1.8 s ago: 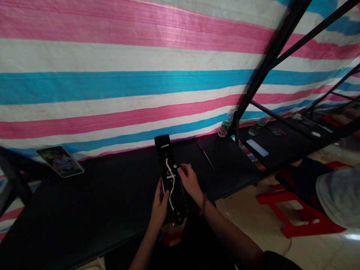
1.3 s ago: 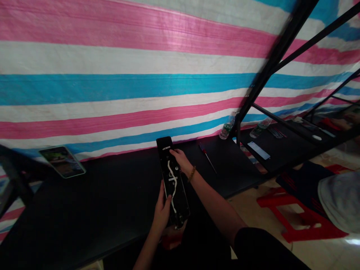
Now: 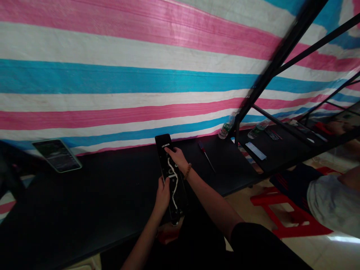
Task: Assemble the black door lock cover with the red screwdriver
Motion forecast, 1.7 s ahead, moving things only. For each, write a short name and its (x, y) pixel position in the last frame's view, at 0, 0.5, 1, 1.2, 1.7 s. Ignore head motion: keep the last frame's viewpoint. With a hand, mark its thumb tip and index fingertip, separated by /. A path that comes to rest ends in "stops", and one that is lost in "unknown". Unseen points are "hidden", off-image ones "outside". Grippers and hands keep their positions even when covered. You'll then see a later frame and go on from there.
right hand: (165, 149)/(168, 152) (173, 148)/(172, 146) (168, 153)/(168, 153) (168, 151)/(169, 149) (169, 163)/(168, 162)

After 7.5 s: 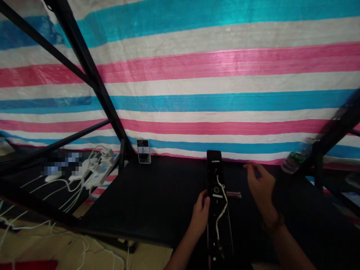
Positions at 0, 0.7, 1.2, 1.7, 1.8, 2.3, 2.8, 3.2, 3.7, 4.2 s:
black door lock cover with white cable: (218, 204) (218, 203) (218, 201) (217, 197) stops
red screwdriver: (259, 183) (257, 182) (256, 182) (256, 179) (257, 180) (260, 181) (270, 174) (267, 174) (264, 178) (282, 218)
left hand: (209, 197)/(210, 192) (213, 202)/(210, 190) (214, 204)/(209, 191) (211, 202)/(211, 190) (211, 201)/(212, 190) (209, 199)/(207, 187) (183, 190)/(181, 187) (184, 190)/(182, 190) (193, 189)/(188, 187) (201, 204)/(197, 200)

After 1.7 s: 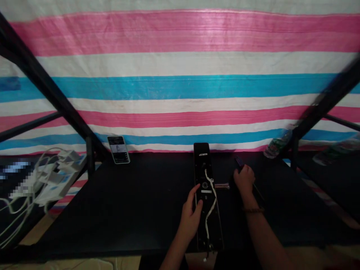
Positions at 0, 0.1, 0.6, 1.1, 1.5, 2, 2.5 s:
red screwdriver: (243, 168) (244, 169) (247, 170) (258, 163) (255, 164) (256, 172) (285, 226)
left hand: (201, 200)/(201, 186) (201, 198)/(201, 186) (199, 197)/(196, 184) (170, 190)/(168, 186) (171, 189)/(170, 189) (180, 192)/(175, 189) (190, 212)/(185, 206)
right hand: (239, 170)/(245, 167) (243, 170)/(248, 166) (250, 174)/(248, 174) (256, 160)/(251, 163) (252, 160)/(252, 164) (254, 171)/(250, 171) (271, 223)/(262, 219)

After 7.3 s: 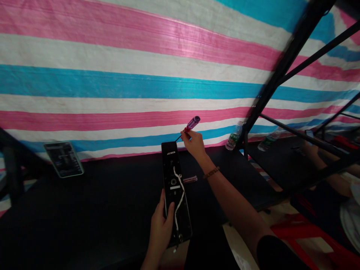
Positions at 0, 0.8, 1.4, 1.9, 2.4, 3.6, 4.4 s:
red screwdriver: (187, 130) (183, 129) (177, 127) (177, 124) (176, 124) (188, 131) (215, 219)
left hand: (172, 202)/(164, 190) (171, 202)/(164, 190) (169, 202)/(163, 190) (169, 202)/(164, 190) (169, 202)/(164, 190) (169, 202)/(166, 191) (137, 195)/(136, 196)
right hand: (181, 132)/(180, 137) (178, 133)/(177, 137) (172, 130)/(173, 131) (173, 129)/(173, 129) (173, 128)/(172, 128) (179, 132)/(181, 135) (208, 216)/(202, 217)

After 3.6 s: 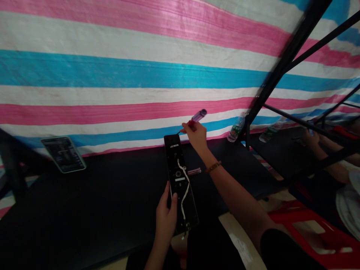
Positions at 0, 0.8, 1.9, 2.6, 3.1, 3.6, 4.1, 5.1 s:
red screwdriver: (191, 122) (222, 207) (212, 200) (209, 200) (210, 200) (223, 201) (210, 196) (192, 182)
left hand: (174, 193)/(170, 183) (141, 188)/(140, 188) (167, 201)/(163, 203) (162, 214)/(157, 219) (167, 223)/(162, 225) (178, 203)/(171, 192) (180, 203)/(171, 194) (173, 197)/(169, 191)
right hand: (181, 123)/(184, 127) (215, 205)/(208, 206) (209, 197)/(203, 199) (208, 200)/(202, 201) (208, 196)/(204, 201) (216, 198)/(210, 198) (195, 193)/(191, 192) (177, 184)/(179, 183)

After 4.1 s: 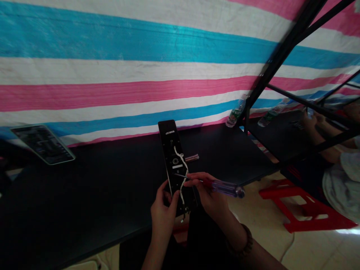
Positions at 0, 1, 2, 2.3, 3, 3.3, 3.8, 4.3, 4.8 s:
red screwdriver: (209, 183) (190, 169) (219, 163) (210, 162) stops
left hand: (178, 190)/(169, 181) (171, 185)/(167, 179) (167, 175)/(160, 164) unknown
right hand: (193, 180)/(189, 180) (173, 173)/(176, 171) (214, 159)/(210, 161) (205, 158)/(203, 161) (203, 160)/(202, 163) stops

